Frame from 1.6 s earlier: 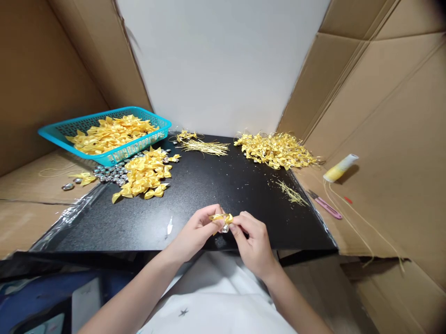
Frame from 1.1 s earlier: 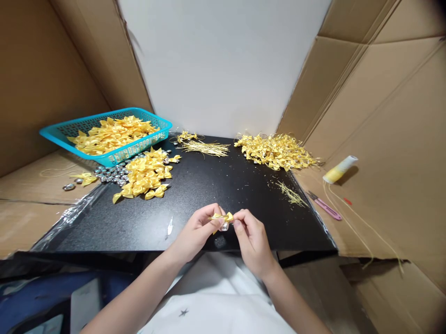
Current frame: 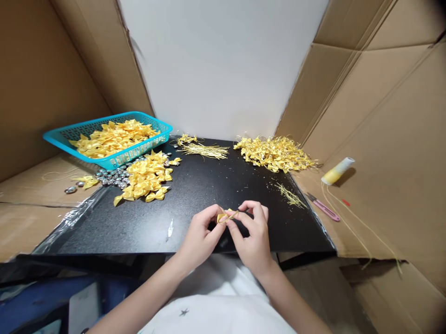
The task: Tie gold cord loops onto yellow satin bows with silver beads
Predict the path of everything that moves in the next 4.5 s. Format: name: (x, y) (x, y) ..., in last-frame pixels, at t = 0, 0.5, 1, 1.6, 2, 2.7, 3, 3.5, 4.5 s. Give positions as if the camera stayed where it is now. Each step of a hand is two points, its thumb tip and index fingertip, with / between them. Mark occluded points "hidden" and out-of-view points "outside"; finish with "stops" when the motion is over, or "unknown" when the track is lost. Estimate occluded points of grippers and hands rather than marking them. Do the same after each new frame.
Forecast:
yellow satin bow with silver bead and gold cord: (224, 216) (225, 217) (225, 215) (230, 205) (230, 206) (232, 209) stops
left hand: (228, 217)/(222, 228) (231, 216)/(225, 227) (232, 214)/(222, 223) (235, 207)/(228, 210) (233, 210)/(226, 212) (236, 212)/(233, 215) (234, 213)/(236, 213) (234, 211)/(237, 210) (234, 220)/(237, 211)
right hand: (232, 220)/(227, 216) (236, 216)/(230, 219) (243, 213)/(242, 215) (264, 204)/(265, 202) (271, 204)/(274, 203) (242, 217)/(238, 218) (240, 216)/(232, 212) (238, 218)/(238, 221) (237, 220)/(237, 223)

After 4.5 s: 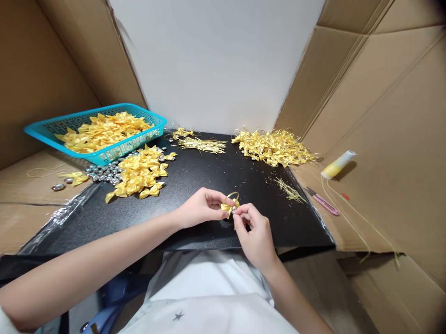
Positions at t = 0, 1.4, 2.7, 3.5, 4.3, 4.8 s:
left hand: (231, 216)/(234, 207) (233, 206)/(235, 207) (236, 208)/(227, 209) (234, 206)/(227, 207) (235, 208)/(226, 205) (237, 209)/(227, 208)

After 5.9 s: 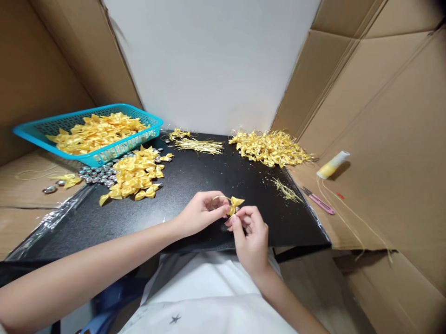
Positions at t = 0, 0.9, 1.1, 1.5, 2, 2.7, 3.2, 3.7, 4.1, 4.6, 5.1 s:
right hand: (234, 217)/(235, 218) (235, 218)/(237, 220) (235, 218)/(237, 220) (235, 215)/(237, 217) (235, 212)/(235, 215) (236, 210)/(233, 212) (233, 204)/(229, 202) (232, 201)/(229, 205) (235, 197)/(232, 199) (247, 190)/(248, 186) (248, 190)/(247, 185)

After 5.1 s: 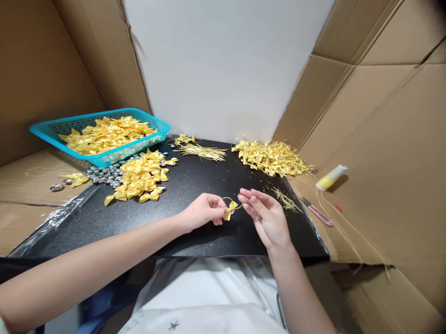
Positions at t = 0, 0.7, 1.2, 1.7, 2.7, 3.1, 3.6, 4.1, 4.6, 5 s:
yellow satin bow with silver bead and gold cord: (231, 211) (230, 214) (231, 213) (231, 208) (230, 196) (224, 187) (228, 195) stops
left hand: (232, 214)/(225, 215) (226, 219)/(224, 218) (230, 215)/(231, 214) (232, 209)/(228, 211) (235, 186)/(232, 191) (230, 181)/(229, 177) (236, 192)/(234, 191) (233, 186)/(230, 189) (230, 191)/(227, 194) (231, 189)/(228, 194)
right hand: (250, 198)/(250, 193) (254, 193)/(252, 191) (235, 197)/(235, 194) (234, 189)/(235, 187) (233, 177)/(233, 175) (230, 183)/(229, 181) (228, 185)/(227, 185) (231, 187)/(228, 185) (230, 189)/(231, 190) (231, 185)/(232, 188)

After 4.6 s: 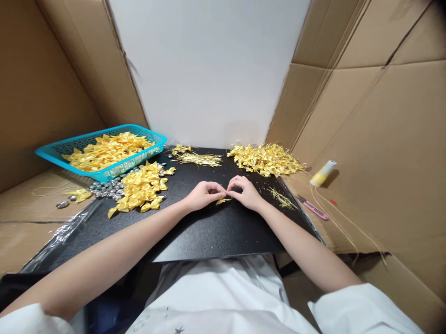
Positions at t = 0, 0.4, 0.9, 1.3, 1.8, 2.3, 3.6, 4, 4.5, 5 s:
yellow satin bow with silver bead and gold cord: (222, 200) (224, 200) (226, 197) (226, 198) (228, 196) stops

